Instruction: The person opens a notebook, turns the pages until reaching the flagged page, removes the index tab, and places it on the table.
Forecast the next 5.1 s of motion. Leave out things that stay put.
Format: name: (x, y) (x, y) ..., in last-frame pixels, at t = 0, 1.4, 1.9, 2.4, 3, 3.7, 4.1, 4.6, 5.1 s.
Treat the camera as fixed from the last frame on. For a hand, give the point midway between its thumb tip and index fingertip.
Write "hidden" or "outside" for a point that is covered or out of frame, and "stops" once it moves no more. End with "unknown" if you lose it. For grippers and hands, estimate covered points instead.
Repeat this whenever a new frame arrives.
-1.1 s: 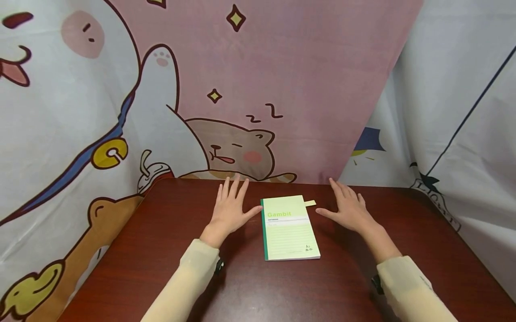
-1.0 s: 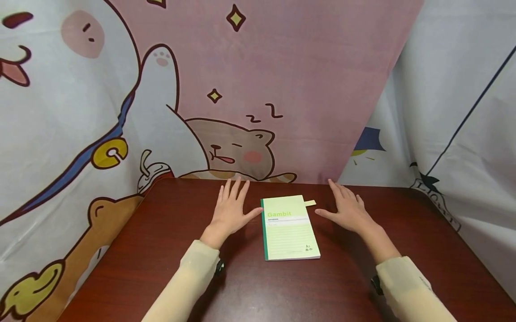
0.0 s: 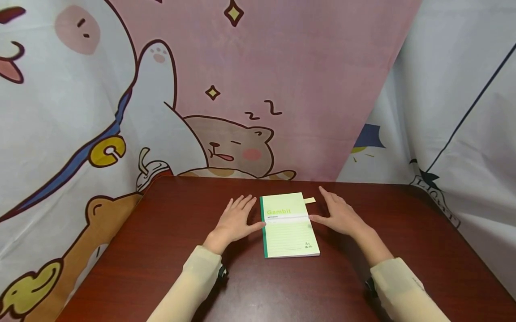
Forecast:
light green notebook: (289, 224) (289, 224) (288, 225) (288, 222) (286, 222) (283, 223) (281, 223) stops
left hand: (266, 211) (271, 226) (271, 226) (270, 224) (271, 216) (273, 195) (271, 192) (266, 193) (262, 195)
right hand: (321, 202) (312, 215) (310, 218) (311, 210) (304, 202) (288, 199) (278, 202) (270, 204) (268, 206)

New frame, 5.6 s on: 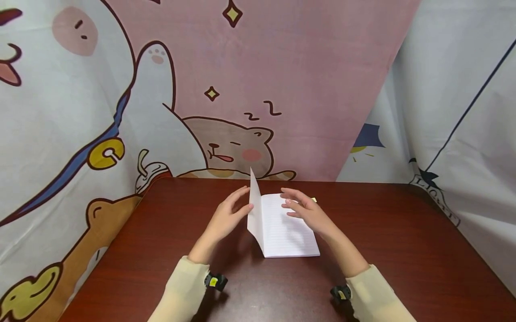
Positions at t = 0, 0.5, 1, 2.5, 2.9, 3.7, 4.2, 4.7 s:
light green notebook: (277, 224) (273, 223) (270, 222) (264, 222) stops
left hand: (257, 197) (250, 198) (241, 200) (224, 212) (222, 218) (223, 223) stops
right hand: (289, 196) (307, 193) (317, 196) (321, 205) (320, 207) (314, 211) (312, 212) (313, 207)

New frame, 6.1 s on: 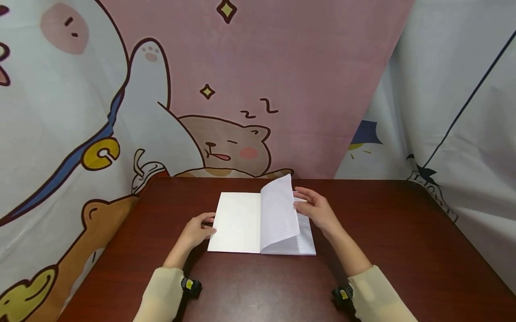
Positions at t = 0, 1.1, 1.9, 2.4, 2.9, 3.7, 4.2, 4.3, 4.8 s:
right hand: (301, 196) (285, 195) (275, 194) (266, 211) (259, 229) (265, 220) (275, 213) (277, 212) (289, 206)

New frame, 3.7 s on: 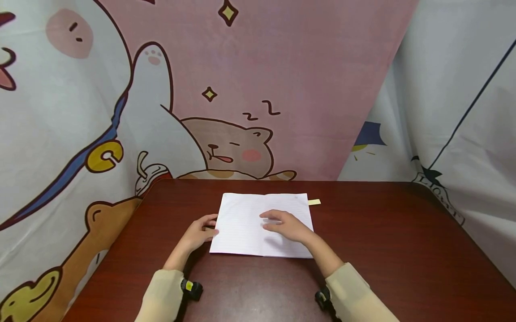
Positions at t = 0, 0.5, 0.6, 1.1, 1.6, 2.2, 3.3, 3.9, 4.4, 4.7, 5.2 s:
right hand: (268, 222) (277, 215) (280, 214) (292, 208) (301, 205) (307, 205) (312, 207) (313, 206) (313, 204) (314, 202) (314, 199)

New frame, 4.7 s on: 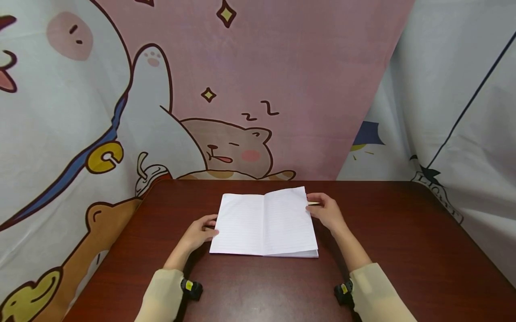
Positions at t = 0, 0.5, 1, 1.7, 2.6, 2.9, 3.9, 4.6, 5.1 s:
right hand: (313, 202) (313, 198) (310, 199) (307, 197) (300, 191) (298, 189) (290, 191) (283, 196) (278, 201)

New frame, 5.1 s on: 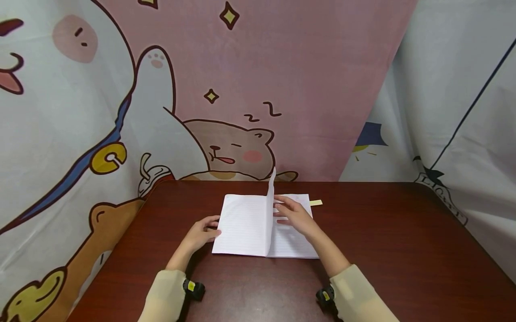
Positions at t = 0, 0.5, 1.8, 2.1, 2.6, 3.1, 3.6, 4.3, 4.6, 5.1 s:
right hand: (280, 202) (275, 205) (265, 219) (265, 220) (267, 218) (280, 213) (297, 209) (312, 211) stops

